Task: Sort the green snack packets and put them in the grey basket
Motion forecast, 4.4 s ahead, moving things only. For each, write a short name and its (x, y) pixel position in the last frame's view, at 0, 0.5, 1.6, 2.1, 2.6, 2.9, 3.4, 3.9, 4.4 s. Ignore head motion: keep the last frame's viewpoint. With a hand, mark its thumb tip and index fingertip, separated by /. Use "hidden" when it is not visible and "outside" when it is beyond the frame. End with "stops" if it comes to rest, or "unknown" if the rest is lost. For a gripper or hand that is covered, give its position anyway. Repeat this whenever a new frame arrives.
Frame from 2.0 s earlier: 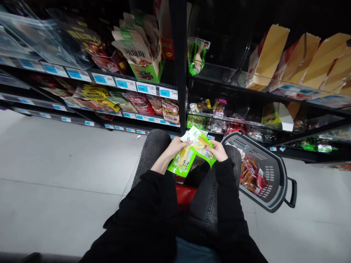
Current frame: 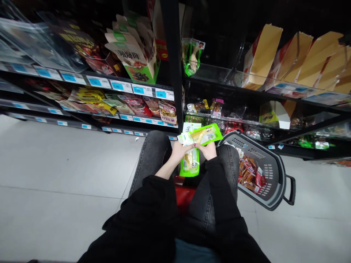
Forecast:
green snack packet: (201, 137) (204, 139) (193, 143) (193, 144) (194, 144) (194, 145) (194, 145) (192, 143) (194, 145)
left hand: (194, 146)/(192, 140) (188, 138)/(189, 140) stops
right hand: (195, 145)/(198, 139) (203, 144)/(201, 142) (199, 146)/(199, 147) (201, 144)/(198, 145) (202, 143)/(203, 147) (201, 145)/(201, 148) (202, 144)/(202, 148) (201, 144)/(200, 146) (198, 147)/(198, 149)

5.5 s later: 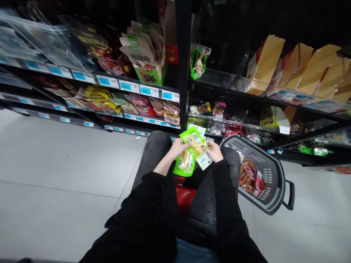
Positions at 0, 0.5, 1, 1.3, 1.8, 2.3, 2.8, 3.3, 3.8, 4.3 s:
green snack packet: (197, 148) (196, 145) (198, 148) (197, 147) (196, 146) (198, 149) (198, 150) (197, 151) (199, 155) (202, 152)

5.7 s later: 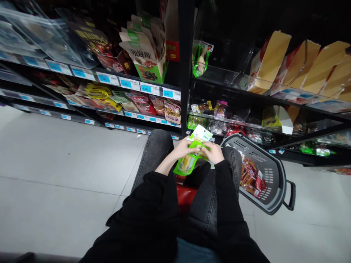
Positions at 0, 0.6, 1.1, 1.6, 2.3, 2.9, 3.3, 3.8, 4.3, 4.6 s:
green snack packet: (201, 150) (203, 138) (244, 156) (244, 156) (244, 156) hidden hidden hidden hidden hidden
green snack packet: (188, 159) (192, 154) (194, 152) (190, 151) (195, 146) (202, 138) (202, 139) (200, 141) (198, 141) (197, 142)
green snack packet: hidden hidden (191, 135) (190, 133) (186, 137) (190, 141) (191, 142) (192, 142) hidden hidden
left hand: (200, 150)/(200, 147) (186, 132)/(188, 134) (194, 140)/(189, 128) (193, 138)/(187, 128) (190, 135)/(186, 129) (196, 142)/(193, 145) (197, 141)/(199, 138) (196, 140)/(198, 139) stops
right hand: (200, 147)/(199, 148) (215, 139)/(216, 137) (254, 165)/(256, 165) unknown

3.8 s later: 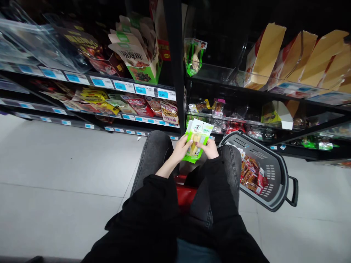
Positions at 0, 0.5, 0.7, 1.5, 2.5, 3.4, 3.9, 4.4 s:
green snack packet: (197, 140) (195, 141) (194, 142) (194, 142) (195, 147) stops
green snack packet: (189, 142) hidden hidden hidden (189, 136) (186, 137) (190, 136) (189, 157)
left hand: (193, 140)/(195, 139) (192, 139)/(195, 138) (191, 139)/(194, 140) (191, 138)/(194, 138) (190, 138)/(189, 141) (192, 140)/(191, 140) (196, 144)/(198, 139) (197, 146)/(199, 145)
right hand: (195, 143)/(197, 140) (194, 144)/(195, 141) (193, 145)/(193, 141) (202, 137)/(201, 138) (196, 143)/(196, 141) (200, 140)/(199, 139) (200, 137)/(200, 136) (204, 138)/(203, 137)

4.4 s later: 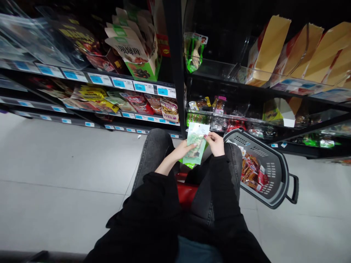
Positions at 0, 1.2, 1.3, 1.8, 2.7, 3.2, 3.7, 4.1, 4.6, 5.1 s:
green snack packet: (196, 144) (196, 146) (196, 146) (197, 147) (196, 147) (215, 150) (207, 137) (199, 130) (200, 129) (201, 128)
left hand: (198, 144)/(199, 143) (195, 141)/(196, 140) (195, 141)/(197, 140) (195, 142)/(197, 141) (196, 141)/(196, 141) (203, 151)/(200, 155) (204, 150)/(201, 151) (200, 144)/(199, 141) stops
right hand: (204, 136)/(204, 135) (200, 137)/(199, 136) (200, 137)/(199, 136) (198, 138)/(198, 136) (196, 139)/(199, 140) (221, 135)/(212, 138) (224, 130)/(215, 130) (202, 137)/(204, 135) (198, 141)/(201, 135) (198, 140)/(201, 135)

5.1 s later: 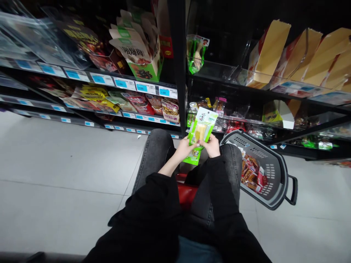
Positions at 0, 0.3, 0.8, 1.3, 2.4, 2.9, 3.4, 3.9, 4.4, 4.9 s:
right hand: (198, 141)/(202, 135) (200, 140)/(203, 135) (199, 140)/(202, 135) (200, 141)/(204, 135) (198, 139)/(200, 135) (198, 143)/(200, 136) (197, 145)/(197, 143) stops

